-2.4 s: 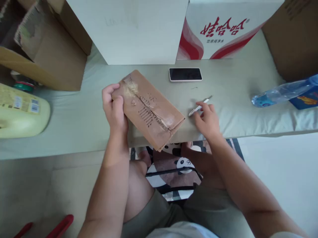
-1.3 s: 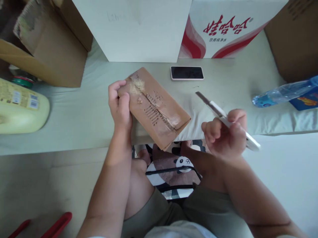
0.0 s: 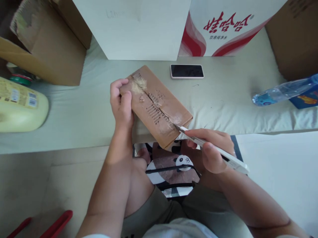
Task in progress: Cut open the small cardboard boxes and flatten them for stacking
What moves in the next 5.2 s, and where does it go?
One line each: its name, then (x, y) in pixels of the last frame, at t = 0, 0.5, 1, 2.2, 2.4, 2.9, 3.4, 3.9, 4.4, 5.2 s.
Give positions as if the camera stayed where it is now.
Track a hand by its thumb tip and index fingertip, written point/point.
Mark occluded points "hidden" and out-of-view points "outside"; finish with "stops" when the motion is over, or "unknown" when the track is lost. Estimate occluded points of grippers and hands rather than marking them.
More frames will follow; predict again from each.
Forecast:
small brown cardboard box with torn tape: (156, 107) (156, 108) (161, 111) (183, 126) stops
white utility knife: (214, 150) (239, 151) (209, 127) (204, 119) (204, 118) (205, 121) (206, 122) (206, 123) (208, 125) (211, 128)
left hand: (129, 91)/(126, 84) (130, 92)/(127, 84) (133, 93)/(130, 85) (162, 104)/(165, 99) stops
right hand: (204, 142)/(183, 135) (250, 146)/(213, 145) (194, 129)/(198, 111) (188, 116)/(187, 112) (189, 116)/(187, 112) (190, 118)/(189, 116) (191, 119)/(190, 117) (191, 120)/(191, 119) (193, 121)/(191, 120) (195, 123)/(196, 124)

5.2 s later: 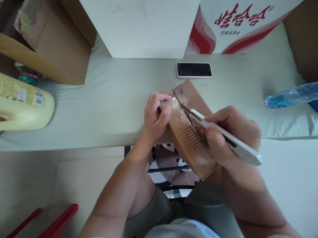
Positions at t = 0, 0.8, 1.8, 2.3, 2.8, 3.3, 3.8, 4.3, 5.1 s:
small brown cardboard box with torn tape: (191, 130) (192, 129) hidden hidden (163, 119) (171, 104) (170, 96) (173, 98) (177, 106)
white utility knife: (223, 135) (230, 135) (229, 109) (199, 107) stops
right hand: (205, 129)/(205, 130) (209, 127)/(207, 129) (219, 110)/(223, 101) (196, 123)/(186, 116) (195, 148)/(187, 128) (186, 133)/(183, 125) (187, 124)/(194, 112) (209, 116)/(205, 126) unknown

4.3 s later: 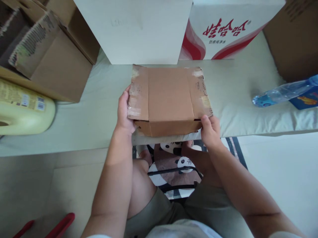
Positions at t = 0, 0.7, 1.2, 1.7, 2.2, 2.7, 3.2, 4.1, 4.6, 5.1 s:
small brown cardboard box with torn tape: (169, 99) (172, 107) (166, 108) (159, 108) (169, 124) (176, 123) (152, 81) hidden hidden (257, 42)
left hand: (125, 89)/(134, 87) (134, 90)/(137, 90) unknown

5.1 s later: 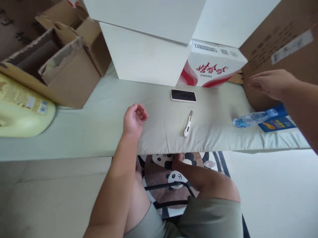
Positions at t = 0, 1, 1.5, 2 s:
small brown cardboard box with notched flaps: (57, 73) (63, 74) (114, 101) (167, 129)
left hand: (136, 105)/(141, 109) (89, 111)/(93, 120) (91, 120)/(99, 108) unknown

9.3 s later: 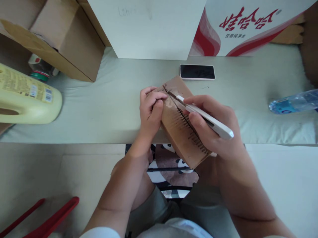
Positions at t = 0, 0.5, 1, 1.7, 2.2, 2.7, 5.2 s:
white utility knife: (203, 116) (199, 117) (200, 118) (207, 123) (210, 126) (224, 131) (200, 88)
small brown cardboard box with notched flaps: (185, 123) (184, 123) (184, 123) (184, 123) (184, 123) (184, 123) (161, 105)
left hand: (161, 100)/(166, 101) (160, 100)/(167, 101) (161, 99)/(168, 102) (159, 100)/(167, 102) (159, 99)/(167, 103) (158, 100)/(166, 101) (100, 90)/(116, 84)
right hand: (188, 113)/(182, 107) (186, 115)/(182, 111) (188, 116)/(182, 113) (196, 120)/(189, 120) (197, 121)/(191, 121) (205, 124)/(197, 127) (188, 129)/(186, 110)

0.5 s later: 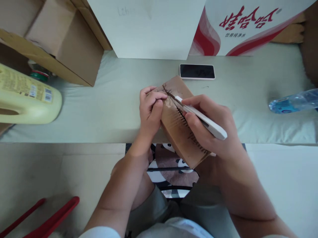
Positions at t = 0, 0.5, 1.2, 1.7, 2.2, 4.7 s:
white utility knife: (199, 117) (200, 118) (207, 123) (209, 126) (224, 131) (199, 87)
small brown cardboard box with notched flaps: (184, 123) (184, 122) (183, 122) (183, 123) (183, 123) (161, 105)
left hand: (160, 100)/(166, 101) (160, 99)/(167, 102) (159, 99)/(167, 101) (158, 99)/(167, 103) (157, 100)/(166, 101) (100, 90)/(115, 84)
right hand: (186, 115)/(182, 110) (187, 116)/(182, 112) (195, 120)/(188, 119) (196, 121)/(190, 121) (205, 123)/(197, 127) (188, 129)/(185, 110)

